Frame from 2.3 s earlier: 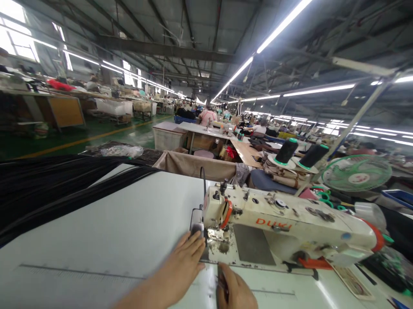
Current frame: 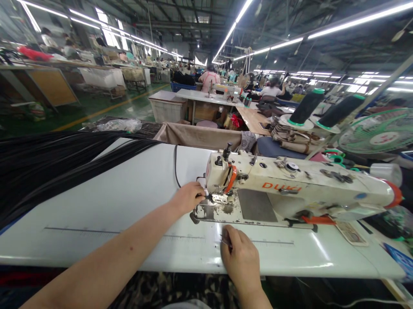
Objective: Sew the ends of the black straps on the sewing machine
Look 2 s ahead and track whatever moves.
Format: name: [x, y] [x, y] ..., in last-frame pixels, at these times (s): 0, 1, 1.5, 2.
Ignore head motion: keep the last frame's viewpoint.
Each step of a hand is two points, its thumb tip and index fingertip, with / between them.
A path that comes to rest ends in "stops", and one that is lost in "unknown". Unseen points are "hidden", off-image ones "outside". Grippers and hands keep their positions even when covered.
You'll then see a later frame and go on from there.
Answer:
long black strap: [176, 167] [192, 185] hidden hidden
small dark thread snips: [227, 240] [228, 244] [281, 294] outside
left hand: [203, 197]/[204, 198] [208, 224]/[213, 208] unknown

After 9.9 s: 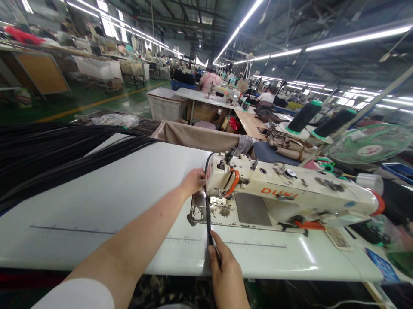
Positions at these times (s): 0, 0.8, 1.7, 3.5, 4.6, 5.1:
long black strap: hidden [173, 168] [149, 179] [66, 172] hidden hidden
long black strap: [208, 223] [208, 210] [208, 210] [207, 199] [203, 223] [202, 219]
small dark thread snips: [217, 251] [193, 228] [189, 225] [211, 242] [232, 240] [228, 240]
right hand: [212, 246]/[210, 231] [196, 226]/[189, 230] [180, 223]/[188, 228] [213, 239]/[210, 219] [223, 232]/[225, 223] [225, 235]/[226, 225]

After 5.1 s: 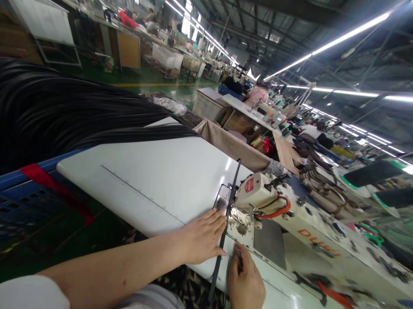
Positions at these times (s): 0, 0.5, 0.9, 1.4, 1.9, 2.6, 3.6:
long black strap: [225, 227] [230, 212] [234, 198] [242, 178] [246, 171] [244, 170] [213, 177]
left hand: [228, 254]/[228, 222] [227, 254]/[228, 223] [226, 253]/[228, 223] [225, 241]/[228, 219] [224, 222]/[229, 214] [232, 200]/[239, 198] [220, 214]/[222, 215]
right hand: [238, 254]/[239, 244] [239, 255]/[238, 245] [239, 257]/[238, 245] [238, 258]/[237, 246] [239, 259]/[237, 247] [239, 265]/[237, 250] [239, 264]/[237, 248]

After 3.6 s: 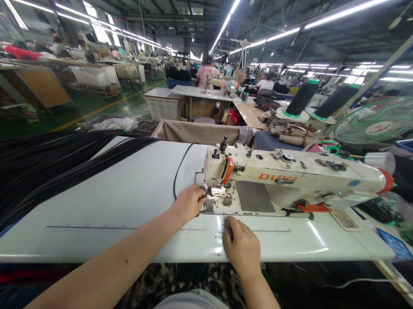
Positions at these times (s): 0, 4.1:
long black strap: [177, 172] [207, 232]
small dark thread snips: [229, 229] [332, 308]
left hand: [203, 199]/[205, 199] [209, 221]/[210, 215]
right hand: [233, 231]/[227, 219] [323, 295]/[309, 294]

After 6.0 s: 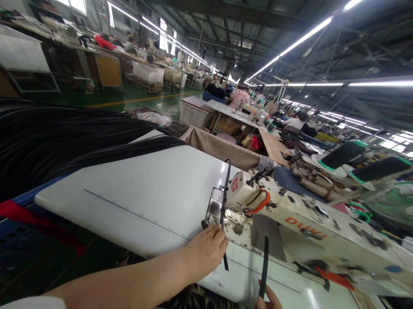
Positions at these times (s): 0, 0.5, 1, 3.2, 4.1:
long black strap: [223, 210] [224, 196] [228, 180] [230, 170] [198, 167]
long black strap: hidden hidden [251, 266] [221, 237] [226, 222]
small dark thread snips: hidden hidden outside [223, 264] [208, 231]
left hand: [221, 245]/[226, 238] [219, 245]/[225, 239] [217, 230]/[224, 224] [225, 195]/[227, 192] [200, 190]/[198, 192]

